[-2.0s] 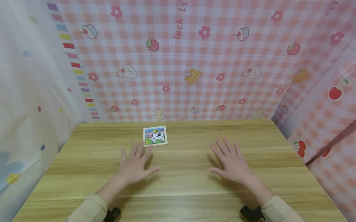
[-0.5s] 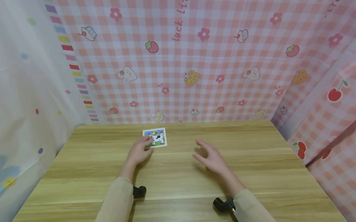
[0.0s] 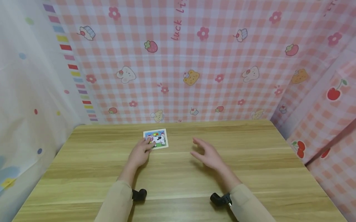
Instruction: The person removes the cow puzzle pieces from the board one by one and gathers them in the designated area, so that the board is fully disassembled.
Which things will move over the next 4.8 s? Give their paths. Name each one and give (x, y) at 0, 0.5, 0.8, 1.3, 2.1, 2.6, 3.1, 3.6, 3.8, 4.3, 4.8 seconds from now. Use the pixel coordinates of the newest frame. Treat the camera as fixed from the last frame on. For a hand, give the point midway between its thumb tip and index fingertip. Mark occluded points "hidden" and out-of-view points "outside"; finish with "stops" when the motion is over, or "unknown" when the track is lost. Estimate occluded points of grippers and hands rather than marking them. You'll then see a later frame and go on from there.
wooden cow puzzle board: (156, 139) (164, 148) (173, 153) (182, 162) stops
blue and pink puzzle piece: (149, 135) (157, 143) (164, 148) (174, 155) stops
blue and yellow puzzle piece: (156, 134) (163, 142) (172, 147) (181, 155) (182, 156) (185, 156) stops
blue puzzle piece with cow tail: (162, 134) (170, 141) (178, 146) (189, 154) hidden hidden hidden hidden hidden hidden hidden
puzzle piece with cow muzzle: hidden (157, 148) hidden hidden (175, 163) stops
left hand: (153, 144) (162, 154) (170, 160) (180, 171) (173, 160) stops
right hand: (191, 143) (190, 142) (190, 143) (191, 143) (181, 149) (176, 154) (172, 154) stops

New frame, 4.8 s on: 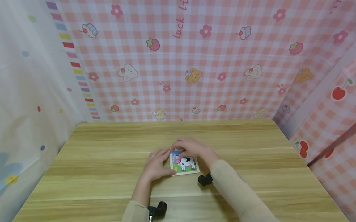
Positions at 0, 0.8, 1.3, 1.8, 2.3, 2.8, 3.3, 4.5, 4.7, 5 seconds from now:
blue and pink puzzle piece: (176, 154) (177, 153) (179, 152) (179, 152) (195, 149) (217, 151) stops
right hand: (174, 153) (175, 151) (176, 151) (180, 149) (196, 145) (215, 147) (217, 147) (217, 144) (216, 142) (206, 141)

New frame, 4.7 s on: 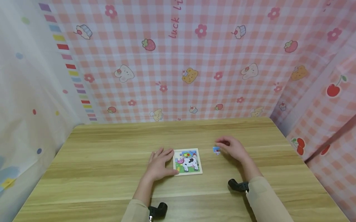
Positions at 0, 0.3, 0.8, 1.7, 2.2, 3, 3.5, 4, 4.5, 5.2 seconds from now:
blue and yellow puzzle piece: (186, 154) (186, 154) (186, 154) (186, 154) (187, 154) (186, 153) (186, 153) (186, 151) (195, 149) (224, 149)
right hand: (213, 142) (204, 141) (187, 151) (182, 156) (182, 156) (181, 152) (181, 151) (182, 150) (192, 146) (219, 147)

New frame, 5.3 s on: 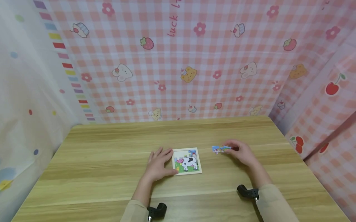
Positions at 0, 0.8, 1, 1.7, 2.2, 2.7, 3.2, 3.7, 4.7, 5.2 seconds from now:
right hand: (221, 146) (225, 145) (224, 145) (223, 145) (217, 142) (190, 156) (188, 156) (188, 155) stops

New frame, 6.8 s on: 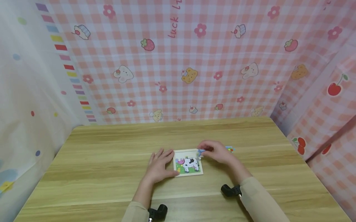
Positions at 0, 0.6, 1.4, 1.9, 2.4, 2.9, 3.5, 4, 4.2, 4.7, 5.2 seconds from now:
blue puzzle piece with cow tail: (201, 153) (221, 152) (239, 149) stops
right hand: (197, 149) (216, 147) (233, 144) (235, 145) (235, 144) (234, 145) (231, 140) (202, 148) (194, 150) (179, 157) (177, 158)

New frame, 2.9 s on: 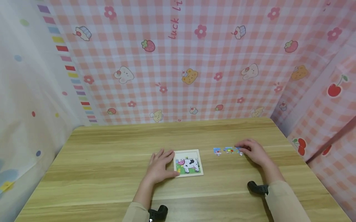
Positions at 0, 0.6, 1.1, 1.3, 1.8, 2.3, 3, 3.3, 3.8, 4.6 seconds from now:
right hand: (234, 145) (231, 140) (202, 148) (194, 151) (179, 158) stops

